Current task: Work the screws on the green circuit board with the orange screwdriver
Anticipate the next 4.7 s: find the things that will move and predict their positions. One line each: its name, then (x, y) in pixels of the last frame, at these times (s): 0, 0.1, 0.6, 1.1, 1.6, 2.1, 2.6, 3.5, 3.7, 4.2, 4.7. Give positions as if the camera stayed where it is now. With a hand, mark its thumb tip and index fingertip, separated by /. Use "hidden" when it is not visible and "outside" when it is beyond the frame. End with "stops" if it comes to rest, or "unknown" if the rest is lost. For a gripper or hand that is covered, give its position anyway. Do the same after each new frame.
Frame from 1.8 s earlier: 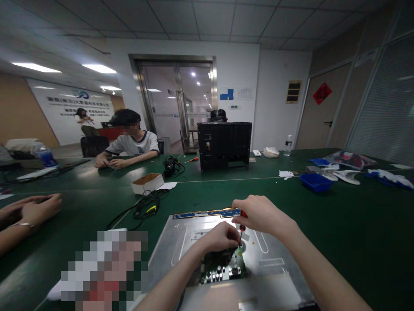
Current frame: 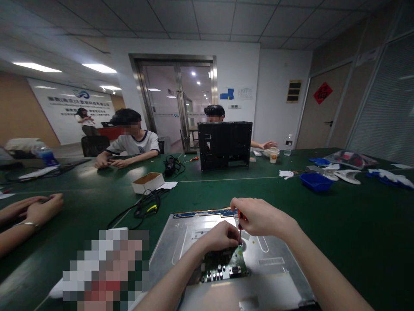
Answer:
right hand: (241, 224)/(233, 214) (242, 224)/(233, 216) (242, 222)/(236, 211) (237, 221)/(234, 211) (237, 218)/(236, 211) (240, 221)/(233, 211) (240, 223)/(233, 212) (236, 212)/(239, 210) (238, 214)/(237, 210) (240, 224)/(235, 211) (235, 214)/(236, 210)

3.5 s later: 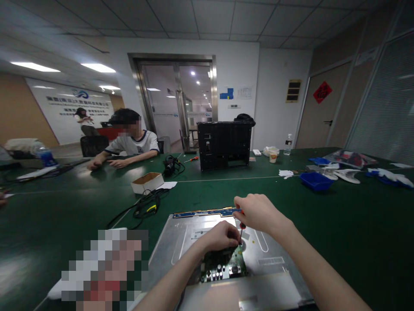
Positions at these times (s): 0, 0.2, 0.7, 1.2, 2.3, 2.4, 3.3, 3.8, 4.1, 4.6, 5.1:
right hand: (235, 212)/(239, 210) (237, 214)/(236, 210) (240, 224)/(234, 211) (235, 213)/(236, 210) (239, 216)/(238, 211) (242, 220)/(239, 213) (239, 224)/(235, 213) (233, 212)/(239, 216) (239, 220)/(233, 212) (233, 218)/(239, 214) (240, 225)/(233, 214)

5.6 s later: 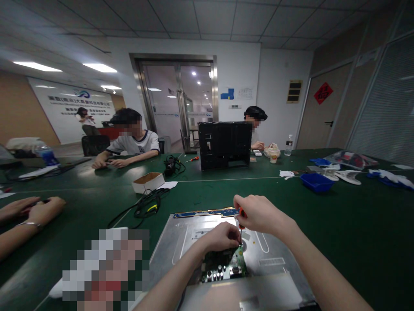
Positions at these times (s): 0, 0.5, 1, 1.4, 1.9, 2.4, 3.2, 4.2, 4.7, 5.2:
right hand: (240, 217)/(238, 212) (232, 214)/(241, 215) (234, 219)/(241, 213) (241, 217)/(239, 211) (237, 213)/(240, 211) (234, 220)/(239, 211) (242, 216)/(240, 212) (235, 214)/(242, 212) (244, 219)/(240, 210) (236, 217)/(244, 214)

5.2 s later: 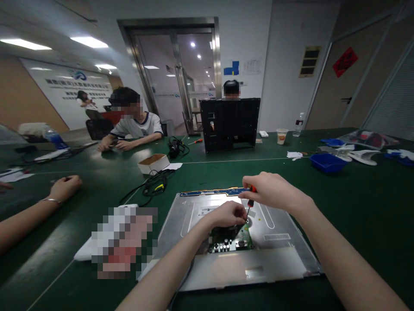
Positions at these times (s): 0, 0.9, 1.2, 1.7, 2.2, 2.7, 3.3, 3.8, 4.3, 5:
right hand: (241, 196)/(248, 193) (244, 194)/(246, 191) (242, 200)/(243, 190) (249, 199)/(244, 189) (246, 196)/(243, 189) (239, 194)/(239, 189) (243, 192)/(246, 193) (242, 195)/(246, 190) (246, 195)/(246, 190) (247, 192)/(248, 188)

